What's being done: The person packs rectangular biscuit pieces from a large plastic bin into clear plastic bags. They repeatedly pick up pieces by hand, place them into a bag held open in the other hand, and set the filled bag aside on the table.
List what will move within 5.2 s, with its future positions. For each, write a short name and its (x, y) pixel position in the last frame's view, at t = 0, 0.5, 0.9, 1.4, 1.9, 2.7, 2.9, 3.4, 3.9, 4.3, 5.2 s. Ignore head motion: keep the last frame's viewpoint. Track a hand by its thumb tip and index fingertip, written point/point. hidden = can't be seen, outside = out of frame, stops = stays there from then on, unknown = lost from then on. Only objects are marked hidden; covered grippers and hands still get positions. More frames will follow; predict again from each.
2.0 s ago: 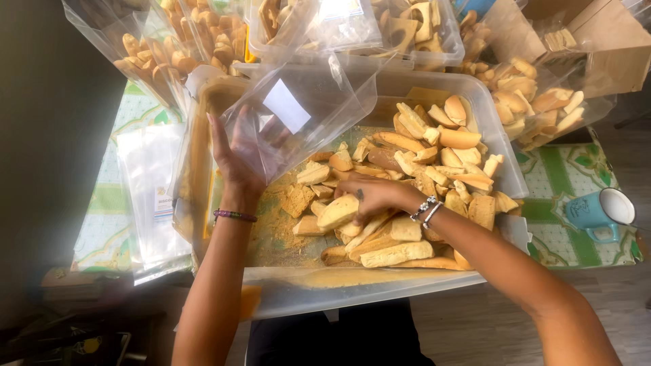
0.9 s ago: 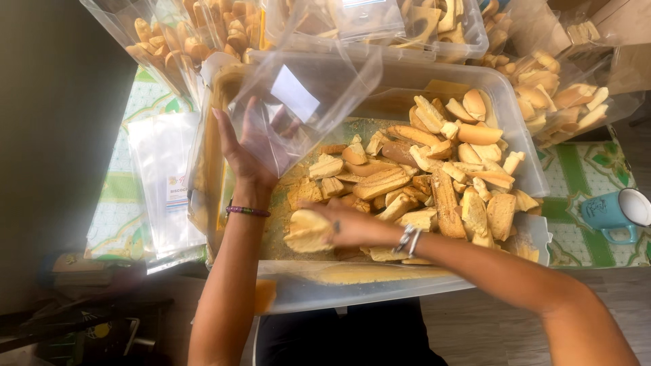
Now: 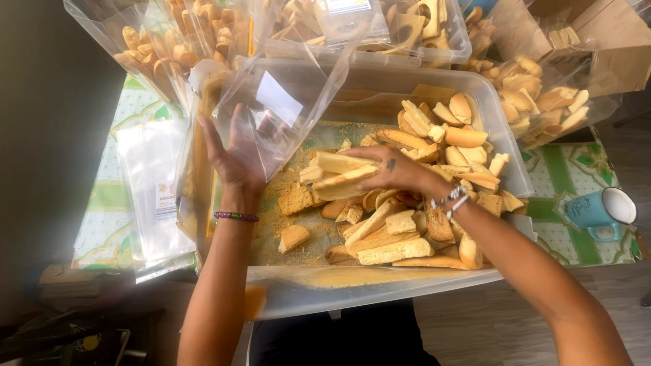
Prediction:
clear plastic bag with label: (285, 104) (283, 105) (287, 114) (300, 115) (340, 150) (332, 140) (338, 142) (340, 146) (342, 146) (342, 148) (347, 149)
handful of long pale biscuits: (344, 175) (395, 126) (388, 52) (372, 121) (331, 153) (297, 144) (303, 150) (308, 154) (312, 157) (318, 155) (327, 167)
left hand: (201, 122)/(244, 103) (197, 122)/(242, 99) (201, 121)/(245, 98) (209, 117)/(255, 103) (247, 119)/(284, 107) (236, 140)/(292, 133) (239, 153)/(305, 141) (253, 144)/(315, 141) (253, 142)/(305, 133) (249, 142)/(306, 132) (261, 138)/(318, 131)
right hand: (359, 192)/(341, 157) (402, 160)/(398, 108) (397, 87)/(391, 24) (386, 155)/(362, 111) (339, 156)/(311, 151) (347, 180)/(311, 125) (343, 172)/(327, 144) (332, 162)/(321, 145) (345, 172)/(325, 145) (336, 189)/(339, 147) (346, 159)/(343, 144)

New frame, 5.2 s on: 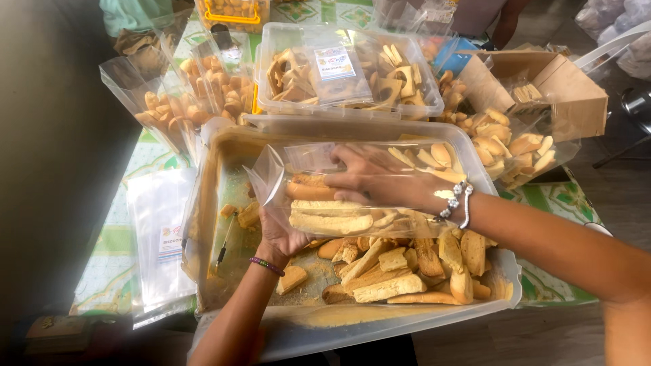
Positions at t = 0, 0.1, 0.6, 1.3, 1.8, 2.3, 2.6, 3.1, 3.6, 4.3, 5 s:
clear plastic bag with label: (341, 190) (342, 187) (330, 186) (333, 188) (333, 186) (302, 165) (301, 167) (302, 162) (302, 166) (308, 164) (307, 163)
handful of long pale biscuits: (323, 205) (325, 204) (310, 193) (307, 197) (308, 194) (287, 182) stops
handful of flat biscuits: hidden hidden hidden hidden hidden hidden hidden hidden hidden (335, 226) (316, 272)
left hand: (265, 182)/(315, 175) (261, 184)/(311, 172) (253, 183)/(297, 172) (250, 184)/(296, 170) (244, 188)/(290, 176) (217, 190)/(278, 166) (218, 192)/(269, 164) (219, 189)/(268, 164) (216, 191)/(267, 162) (226, 187)/(267, 166) (225, 187)/(273, 162)
right hand: (339, 198)/(336, 185) (337, 174)/(318, 171) (352, 203)/(327, 193) (353, 224)/(337, 211) (347, 206)/(339, 198) (393, 156)/(385, 157) (381, 198)/(385, 187) (390, 208)/(391, 196) (366, 190)/(363, 179) (345, 224)/(349, 222) (330, 288)/(332, 280)

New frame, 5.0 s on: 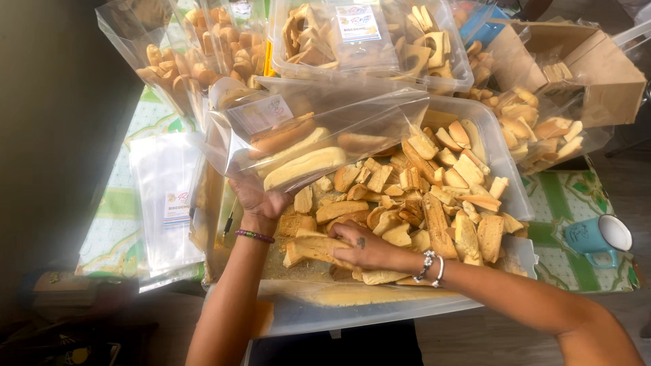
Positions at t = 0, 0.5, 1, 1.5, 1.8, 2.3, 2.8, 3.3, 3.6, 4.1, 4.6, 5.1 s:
clear plastic bag with label: (317, 134) (311, 133) (313, 140) (331, 174) (329, 162) (318, 146) (318, 149) (316, 151) (321, 151) stops
handful of long pale biscuits: (297, 153) (294, 151) (300, 159) (288, 177) (280, 175) (276, 158) (276, 161) (277, 163) (278, 160) (280, 159) stops
handful of flat biscuits: (320, 249) (409, 198) (385, 123) (317, 182) (306, 168) (298, 129) (294, 134) (294, 136) (296, 133) stops
left hand: (228, 157)/(280, 132) (219, 157)/(264, 134) (225, 160)/(291, 137) (231, 156)/(290, 147) (233, 155)/(299, 149) (228, 157)/(300, 138) (226, 159)/(295, 140) (229, 159)/(300, 142) (231, 159)/(291, 138) stops
right hand: (334, 266)/(336, 258) (426, 220)/(423, 204) (422, 138)/(407, 123) (358, 228)/(311, 166) (352, 200)/(312, 161) (420, 121)/(385, 115) (403, 162)/(406, 142) (407, 180)/(407, 159) (393, 182)/(395, 173) (413, 157)/(420, 138) (412, 163)/(410, 136) (416, 175)/(410, 139)

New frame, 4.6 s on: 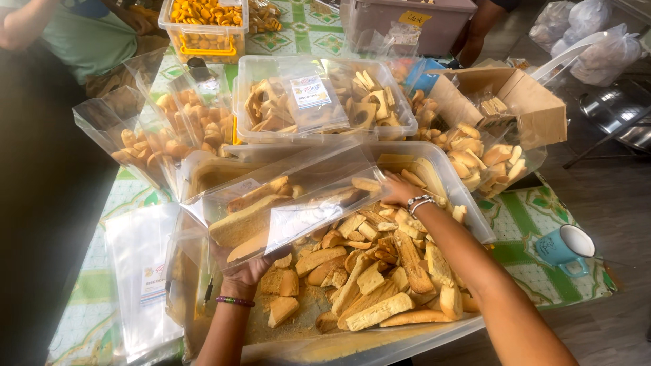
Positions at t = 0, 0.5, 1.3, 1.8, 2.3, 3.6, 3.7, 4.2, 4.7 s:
clear plastic bag with label: (290, 205) (290, 202) (291, 201) (291, 200) (286, 199) (282, 208) (282, 208) (280, 219) (304, 224)
handful of long pale biscuits: (251, 219) (252, 214) (249, 217) (247, 219) (244, 217) (236, 225) (235, 225) (230, 229) (257, 239)
handful of flat biscuits: (264, 192) (264, 189) (262, 189) (260, 190) (256, 189) (253, 197) (251, 198) (258, 204) hidden
handful of long golden biscuits: hidden hidden (324, 235) (298, 259) (279, 289) (271, 307) (282, 307) (435, 176) (335, 194)
left hand: (208, 224)/(262, 201) (206, 224)/(259, 201) (204, 223)/(260, 197) (201, 224)/(254, 199) (196, 225)/(253, 199) (190, 231)/(253, 204) (187, 230)/(254, 205) (193, 236)/(245, 214) (205, 231)/(250, 215)
right hand: (383, 202)/(377, 178) (385, 214)/(376, 181) (325, 215)/(323, 202) (317, 246)/(307, 231) (292, 301)/(285, 256) (300, 320)/(265, 300) (303, 314)/(278, 297) (456, 195)/(445, 169) (362, 209)/(345, 182)

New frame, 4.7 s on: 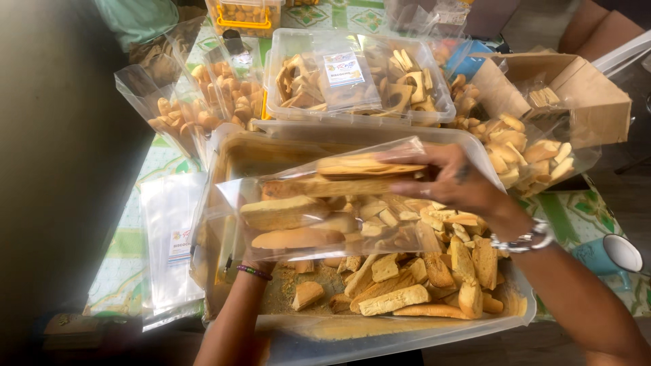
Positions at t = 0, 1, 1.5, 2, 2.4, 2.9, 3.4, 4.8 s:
clear plastic bag with label: (331, 203) (313, 176) (313, 178) (318, 178) (321, 180) (317, 177) (317, 177) (312, 173)
handful of long pale biscuits: (285, 213) (264, 201) (263, 202) (271, 202) (274, 203) (271, 201) (271, 200) hidden
handful of long golden biscuits: (366, 173) (268, 177) (269, 174) (277, 174) (280, 174) (276, 172) (274, 172) hidden
pair of long golden biscuits: hidden hidden hidden hidden hidden (393, 190) (443, 145) (270, 198)
left hand: (237, 200)/(280, 190) (235, 204)/(289, 185) (232, 204)/(289, 184) (237, 200)/(293, 185) (240, 197)/(293, 183) (237, 199)/(289, 182) (234, 198)/(285, 181) (244, 191)/(286, 177)
right hand: (392, 190)/(378, 162) (369, 131)/(359, 126) (418, 199)/(406, 190) (410, 184)/(408, 180) (406, 190)/(410, 195) (402, 178)/(394, 176) (463, 139)/(456, 128) (396, 137)/(387, 142)

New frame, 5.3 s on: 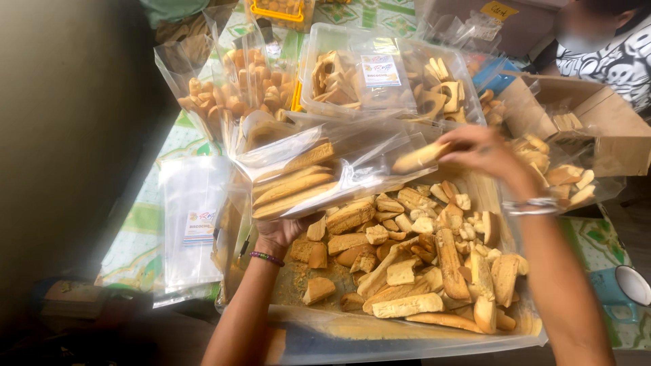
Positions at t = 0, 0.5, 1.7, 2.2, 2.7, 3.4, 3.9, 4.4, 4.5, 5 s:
clear plastic bag with label: (336, 168) (341, 163) (335, 166) (342, 172) (339, 173) (359, 177) (367, 186) (375, 190) (373, 193) (368, 183)
pair of long golden biscuits: (293, 193) (302, 185) (289, 194) (306, 198) hidden hidden hidden hidden hidden hidden
long biscuit piece: (422, 157) (320, 150) (296, 148) (301, 159) hidden hidden hidden hidden hidden hidden
long flat biscuit pieces: hidden hidden (400, 169) (394, 157) (316, 168) (327, 176) (338, 173) (344, 182) (338, 186) (333, 189)
left hand: (265, 181)/(311, 171) (272, 186)/(320, 174) (262, 185)/(307, 172) (274, 182)/(325, 177) (292, 188)/(331, 186) (257, 182)/(308, 180) (283, 179)/(322, 182) (287, 175)/(334, 191) (287, 177)/(332, 192) (287, 178)/(324, 179)
right hand: (445, 159)/(438, 146) (368, 145)/(355, 132) (412, 175)/(410, 161) (419, 135)/(412, 136) (374, 171)/(369, 163) (370, 194)/(350, 178) (372, 174)/(362, 167) (375, 183)/(358, 174) (372, 189)/(347, 183) (366, 197)/(338, 177)

